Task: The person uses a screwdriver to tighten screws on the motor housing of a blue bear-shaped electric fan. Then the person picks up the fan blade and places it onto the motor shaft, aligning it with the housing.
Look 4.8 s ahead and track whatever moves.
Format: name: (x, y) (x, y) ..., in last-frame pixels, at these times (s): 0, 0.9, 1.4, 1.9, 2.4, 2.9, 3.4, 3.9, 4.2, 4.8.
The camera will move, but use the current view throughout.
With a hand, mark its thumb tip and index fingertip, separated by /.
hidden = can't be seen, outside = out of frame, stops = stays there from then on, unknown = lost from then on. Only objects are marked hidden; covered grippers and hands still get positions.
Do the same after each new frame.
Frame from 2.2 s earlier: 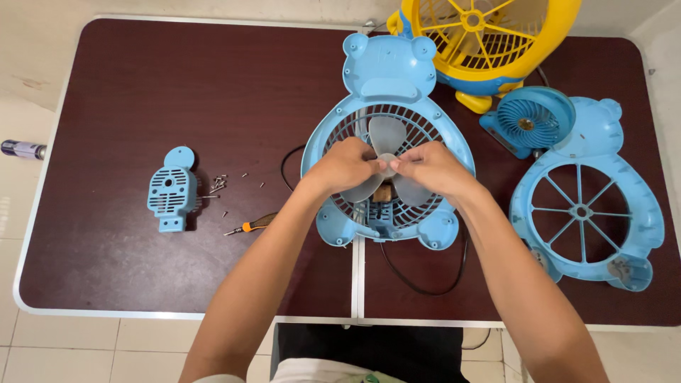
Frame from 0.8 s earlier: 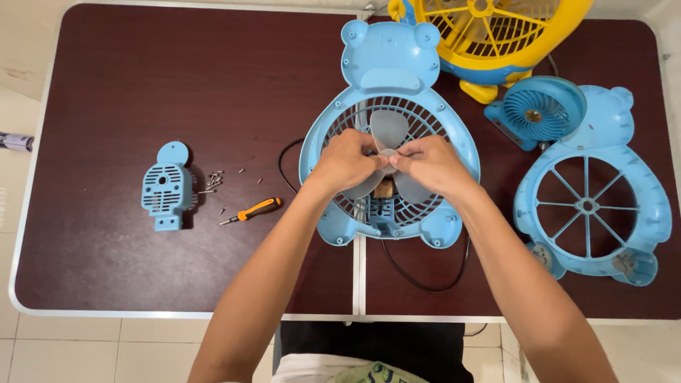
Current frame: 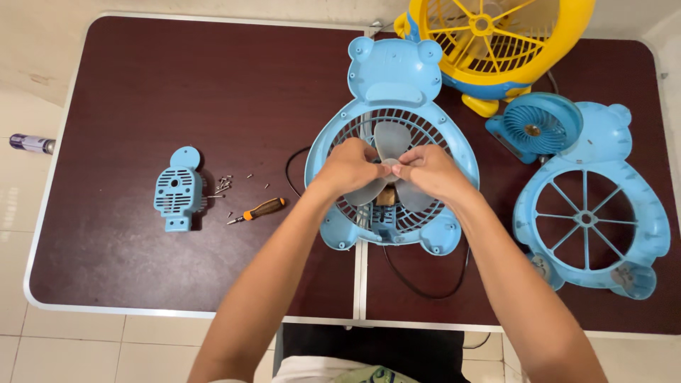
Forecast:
left hand: (390, 170)/(373, 156) (390, 178)/(373, 176) (393, 188)/(384, 169) (393, 193)/(382, 175) (398, 192)/(387, 175) (364, 166)/(360, 171) (358, 161)/(357, 163) (358, 160)/(360, 166) (360, 159)/(361, 167) (379, 176)/(374, 158)
right hand: (396, 170)/(397, 166) (391, 167)/(394, 177) (390, 167)/(394, 175) (391, 167)/(391, 176) (386, 176)/(391, 182) (386, 198)/(385, 154) (386, 185)/(387, 160) (387, 185)/(388, 162) (386, 187)/(390, 159) (396, 186)/(403, 159)

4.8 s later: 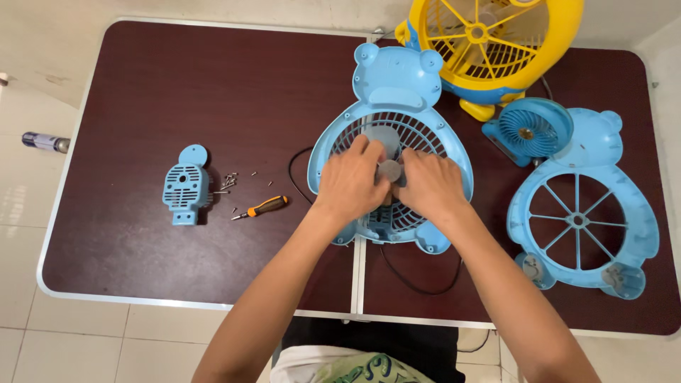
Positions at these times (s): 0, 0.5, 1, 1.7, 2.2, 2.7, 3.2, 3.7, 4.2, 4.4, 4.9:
translucent gray three-blade fan propeller: (389, 170) (395, 172) (399, 173) (398, 172) (396, 172) (395, 175) (393, 175) (406, 161) (379, 146) (367, 157) (316, 144)
left hand: (381, 178)/(377, 160) (385, 185)/(396, 172) (386, 188)/(400, 175) (389, 186)/(399, 171) (387, 187)/(398, 172) (389, 186)/(399, 175) (384, 188)/(394, 179) (413, 170)/(425, 137) (377, 156)/(396, 134) (359, 172)/(379, 149) (321, 165)/(325, 129)
right hand: (398, 187)/(405, 161) (418, 174)/(414, 177) (413, 174)/(406, 175) (405, 172)/(410, 172) (397, 175)/(401, 172) (398, 178)/(404, 177) (397, 177)/(404, 176) (395, 174)/(401, 169) (395, 175)/(401, 161) (406, 161)/(410, 151) (359, 131)/(355, 125)

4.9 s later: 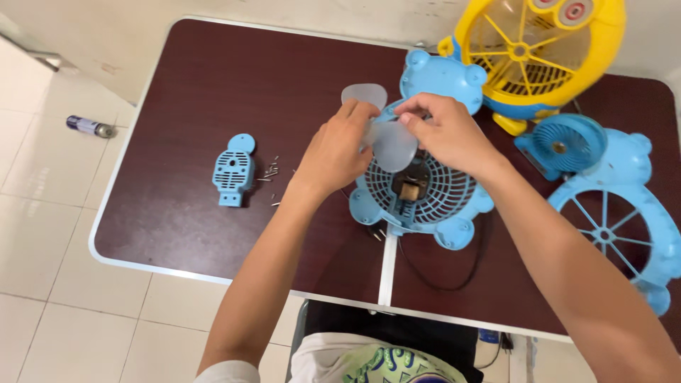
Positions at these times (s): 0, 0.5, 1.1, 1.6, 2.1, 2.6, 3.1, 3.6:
translucent gray three-blade fan propeller: (363, 128) (295, 113) (274, 118) (274, 118) (271, 111) stops
small blue slotted motor cover: (233, 170) (233, 170) (233, 170) (233, 170) (233, 170) (239, 168) (241, 161) (358, 142)
left hand: (365, 148)/(374, 114) (292, 126)/(283, 101) (269, 130)/(271, 108) (268, 132)/(268, 110) (237, 162)/(226, 136) (226, 174)/(222, 163) (230, 172)/(222, 153) (353, 165)/(344, 110)
right hand: (403, 119)/(398, 115) (331, 121)/(333, 117) (310, 124)/(304, 118) (306, 127)/(304, 120) (261, 162)/(255, 138) (253, 190)/(253, 146) (263, 184)/(254, 136) (380, 173)/(377, 112)

